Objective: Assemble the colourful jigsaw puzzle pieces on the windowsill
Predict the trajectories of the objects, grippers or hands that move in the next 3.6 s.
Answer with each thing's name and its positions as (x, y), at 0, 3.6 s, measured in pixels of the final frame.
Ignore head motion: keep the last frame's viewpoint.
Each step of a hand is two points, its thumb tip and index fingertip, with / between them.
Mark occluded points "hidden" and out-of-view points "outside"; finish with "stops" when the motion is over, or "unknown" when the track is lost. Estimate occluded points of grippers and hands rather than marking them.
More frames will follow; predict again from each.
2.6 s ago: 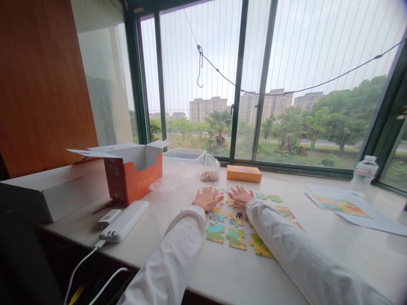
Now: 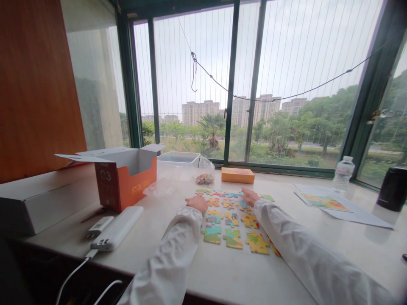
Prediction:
left hand: (207, 203)/(205, 198) (188, 207)/(194, 205)
right hand: (245, 196)/(241, 188) (224, 205)/(225, 211)

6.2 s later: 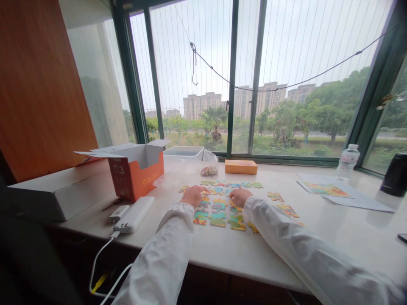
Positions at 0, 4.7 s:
left hand: (199, 196)/(208, 192) (201, 234)/(213, 226)
right hand: (235, 199)/(233, 203) (221, 213)/(213, 216)

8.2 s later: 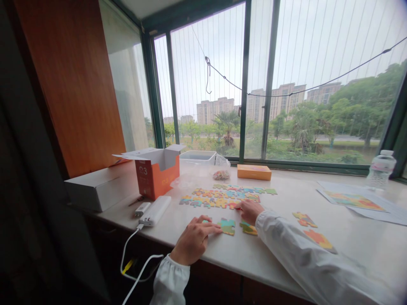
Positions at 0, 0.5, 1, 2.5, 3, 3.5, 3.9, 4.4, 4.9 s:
teal and green puzzle piece: (227, 226) (227, 226) (227, 226) (226, 227) (196, 220) (186, 216) stops
green and yellow puzzle piece: (249, 228) (249, 228) (249, 228) (249, 228) (249, 228) (249, 228) (239, 228) (226, 227) (202, 219)
teal and orange corner puzzle piece: hidden hidden hidden (204, 221) (188, 217) (173, 214) stops
left hand: (208, 234)/(224, 232) (208, 235)/(224, 233) (208, 234)/(224, 231) (203, 228)/(211, 231) (175, 221)/(182, 214) (174, 222)/(179, 214) (175, 223)/(179, 213) (186, 225)/(194, 216) (187, 226)/(195, 220)
right hand: (240, 212)/(234, 211) (270, 212)/(260, 208) unknown

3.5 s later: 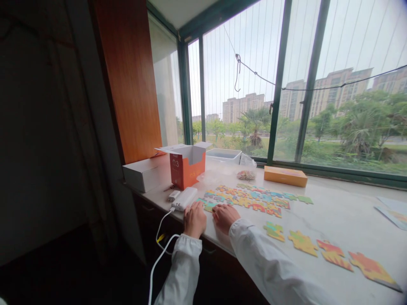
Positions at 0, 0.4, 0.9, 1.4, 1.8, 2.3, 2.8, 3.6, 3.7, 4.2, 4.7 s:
green and yellow puzzle piece: (274, 230) (262, 227) (248, 223) (225, 212) stops
yellow puzzle piece: (303, 242) (303, 242) (303, 242) (303, 242) (303, 242) (297, 238) (242, 218) (239, 215) stops
orange striped puzzle piece: (334, 254) (334, 254) (334, 254) (334, 254) (334, 254) (334, 254) (334, 254) (325, 248) (324, 247) (290, 241) (276, 235)
left hand: (199, 209)/(204, 204) (200, 210)/(204, 203) (210, 214)/(218, 208) (211, 215)/(218, 211) (211, 215)/(218, 210) (241, 226)/(251, 222) (244, 237)/(249, 227) (245, 230)/(246, 222) (250, 232)/(252, 224) (257, 236)/(265, 229) (251, 236)/(261, 229)
right hand: (214, 213)/(214, 216) (250, 219)/(246, 215) (255, 231)/(252, 232) (229, 220)/(229, 222) (234, 220)/(231, 214) (306, 244)/(299, 245) (250, 226)/(244, 226) (291, 229)/(281, 221) (320, 238)/(309, 231) (292, 243)/(291, 239) (284, 243)/(275, 229)

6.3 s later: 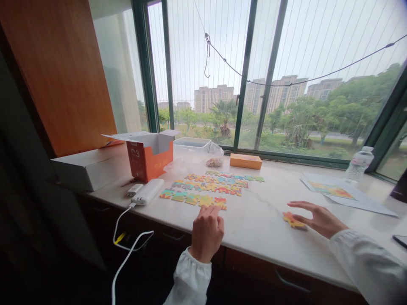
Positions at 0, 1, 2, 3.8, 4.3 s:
orange and yellow corner puzzle piece: (294, 220) (236, 205) (236, 204) hidden hidden
left hand: (217, 216)/(224, 208) (224, 211)/(228, 211) (222, 211)/(227, 208) (250, 182)/(253, 182) (248, 179)/(253, 178)
right hand: (289, 214)/(285, 207) (235, 206)/(232, 201) (235, 201)/(233, 200) (258, 179)/(258, 174) (258, 179)/(259, 174)

